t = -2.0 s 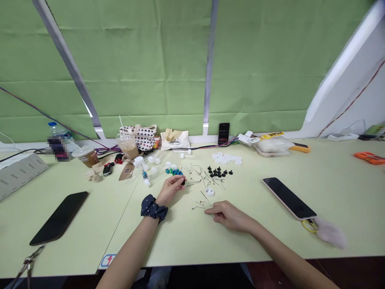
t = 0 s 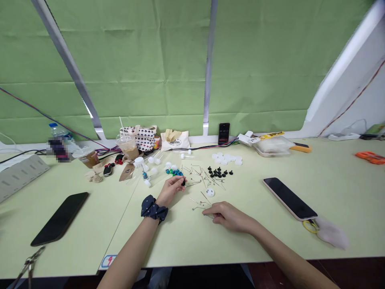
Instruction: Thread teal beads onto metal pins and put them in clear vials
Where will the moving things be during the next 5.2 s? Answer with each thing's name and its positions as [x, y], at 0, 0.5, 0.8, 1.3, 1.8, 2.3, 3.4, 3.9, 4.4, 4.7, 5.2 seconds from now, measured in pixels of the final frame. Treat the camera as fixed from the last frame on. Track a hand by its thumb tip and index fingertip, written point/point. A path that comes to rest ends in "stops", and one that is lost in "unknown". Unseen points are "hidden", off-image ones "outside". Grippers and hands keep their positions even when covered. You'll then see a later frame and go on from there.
thin metal pin: [203, 208] [203, 208] [203, 208] [203, 208] [203, 208] [204, 209] [193, 184] stops
left hand: [183, 179]/[186, 179] [183, 179]/[186, 179] [183, 179]/[186, 179] [183, 179]/[186, 179] [183, 179]/[186, 179] [182, 179]/[186, 178] [184, 185]/[188, 179] [188, 188]/[184, 184] stops
right hand: [216, 219]/[203, 215] [216, 220]/[202, 215] [216, 219]/[202, 215] [215, 219]/[203, 216] [215, 218]/[203, 215] [215, 218]/[204, 216] [204, 186]/[193, 183] [196, 187]/[188, 185] [196, 186]/[189, 183] [196, 186]/[188, 183] [196, 186]/[192, 186]

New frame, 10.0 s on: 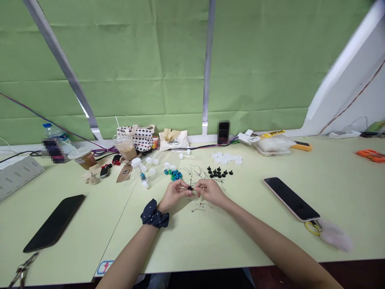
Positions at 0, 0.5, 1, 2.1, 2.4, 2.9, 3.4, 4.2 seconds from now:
right hand: [196, 188]/[195, 193] [197, 188]/[197, 193] [198, 187]/[198, 193] [199, 183]/[194, 184] [198, 185]/[193, 186] [199, 186]/[194, 190] [200, 186]/[196, 189] [200, 179]/[200, 183]

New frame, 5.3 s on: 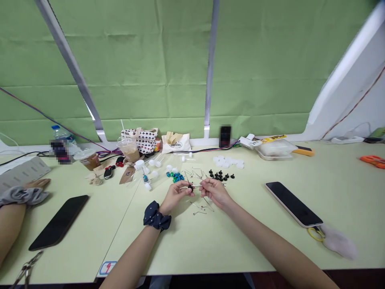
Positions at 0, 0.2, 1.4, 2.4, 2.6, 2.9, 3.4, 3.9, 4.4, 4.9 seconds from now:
right hand: [203, 183]/[202, 186] [201, 183]/[202, 188] [201, 185]/[200, 184] [202, 184]/[202, 187] [202, 184]/[201, 184] [203, 184]/[202, 185] [200, 187]/[200, 186] [201, 187]/[199, 185] [201, 188]/[198, 187] [204, 188]/[203, 194]

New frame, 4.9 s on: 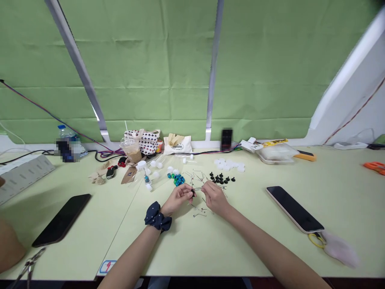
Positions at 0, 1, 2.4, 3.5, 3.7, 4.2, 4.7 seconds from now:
black plastic base with metal pins: [192, 192] [191, 190] [183, 183] [186, 184] stops
black plastic cap: hidden [221, 178] [219, 176] [191, 183] stops
left hand: [193, 194]/[194, 191] [193, 193]/[194, 189] [183, 182]/[185, 178] [184, 186]/[185, 183] stops
right hand: [205, 189]/[204, 196] [198, 192]/[198, 194] [216, 176]/[216, 175] [191, 186]/[192, 185] [189, 189]/[191, 185] [190, 190]/[194, 187] [192, 188]/[192, 182]

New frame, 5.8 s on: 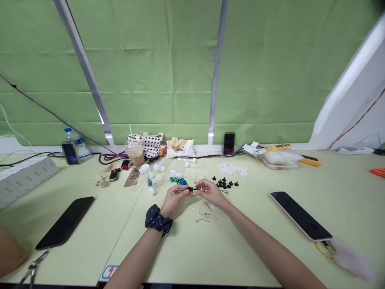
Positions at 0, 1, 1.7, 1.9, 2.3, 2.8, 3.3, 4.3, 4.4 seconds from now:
right hand: [196, 190]/[196, 187] [196, 188]/[198, 194] [201, 182]/[199, 195] [198, 186]/[198, 195] [198, 185]/[197, 192] [197, 190]/[194, 191] [198, 192]/[195, 192] [198, 190]/[195, 192] [199, 188]/[195, 191]

